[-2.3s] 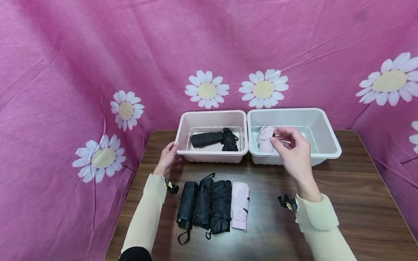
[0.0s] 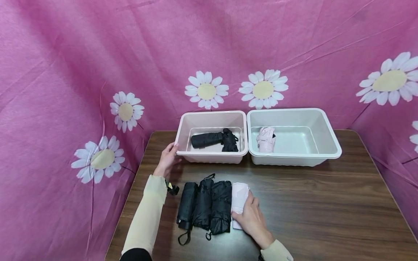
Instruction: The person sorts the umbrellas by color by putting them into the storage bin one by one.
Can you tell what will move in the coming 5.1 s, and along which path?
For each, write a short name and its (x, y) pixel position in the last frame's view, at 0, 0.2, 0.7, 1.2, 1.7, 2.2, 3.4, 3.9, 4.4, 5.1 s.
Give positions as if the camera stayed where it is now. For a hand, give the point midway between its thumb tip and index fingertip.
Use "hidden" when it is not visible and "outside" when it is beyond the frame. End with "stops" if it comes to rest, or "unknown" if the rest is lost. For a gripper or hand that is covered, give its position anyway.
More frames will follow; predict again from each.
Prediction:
folded pink umbrella: (240, 204) (240, 204) (247, 205) (249, 205) (248, 205) (246, 200) (258, 183) (266, 174) (279, 162) (296, 145)
right hand: (247, 204) (249, 205) (254, 206) (255, 206) (254, 206) (253, 201) (266, 183) (274, 176) (289, 163) (305, 149)

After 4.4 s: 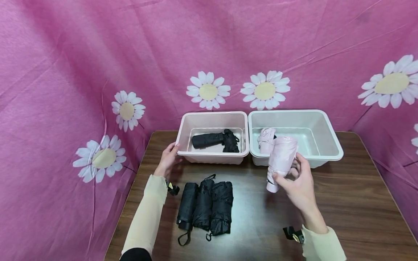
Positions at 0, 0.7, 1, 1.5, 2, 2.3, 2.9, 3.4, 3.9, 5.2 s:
folded pink umbrella: (281, 162) (298, 146) (305, 140) (309, 134) (310, 131) (308, 132) (307, 129) (304, 129) (283, 143) (283, 143)
right hand: (291, 164) (307, 150) (313, 144) (316, 139) (316, 135) (316, 135) (316, 131) (313, 131) (316, 136) (277, 154)

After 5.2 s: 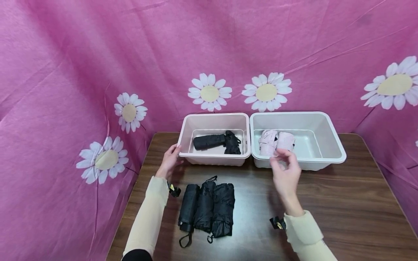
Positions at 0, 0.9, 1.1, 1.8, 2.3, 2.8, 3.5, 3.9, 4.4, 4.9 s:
right hand: (278, 156) (231, 207) (230, 208) (231, 212) (229, 216) (229, 220) (232, 222) (234, 219) (232, 215) (233, 211)

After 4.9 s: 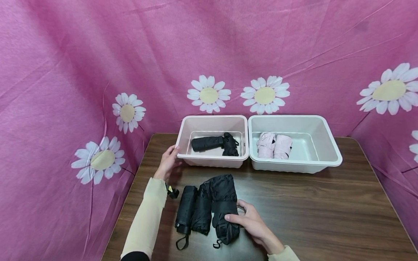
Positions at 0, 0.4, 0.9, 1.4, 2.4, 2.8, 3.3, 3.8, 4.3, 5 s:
bulky folded black umbrella: (225, 208) (226, 205) (227, 199) (230, 192) (240, 165) (246, 152) (247, 142) (244, 135) (240, 130) (236, 129)
right hand: (231, 213) (233, 208) (235, 203) (237, 195) (247, 170) (253, 158) (252, 148) (251, 140) (246, 136) (241, 136)

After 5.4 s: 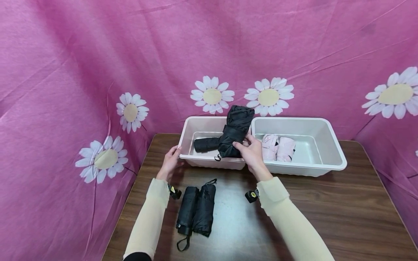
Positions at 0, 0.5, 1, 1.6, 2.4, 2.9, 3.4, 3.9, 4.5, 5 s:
bulky folded black umbrella: (236, 131) (225, 134) (219, 143) stops
folded black umbrella: (205, 210) (205, 210) (205, 210) (205, 210) (205, 209) (205, 209) (205, 209) (207, 207) (214, 205) (216, 205)
right hand: (241, 138) (238, 142) (236, 146) (227, 160) (215, 200) (210, 210) (209, 214) (213, 214) (220, 215) (222, 215)

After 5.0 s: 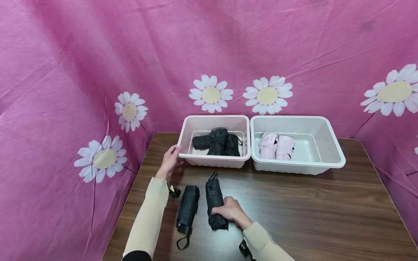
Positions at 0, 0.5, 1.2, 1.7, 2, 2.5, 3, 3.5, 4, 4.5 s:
folded black umbrella: (216, 204) (216, 204) (215, 203) (214, 200) (214, 198) (215, 193) (216, 187) (218, 178) (223, 169) (230, 160)
right hand: (221, 213) (221, 215) (220, 213) (218, 209) (217, 206) (217, 199) (219, 194) (222, 187) (228, 175) (235, 167)

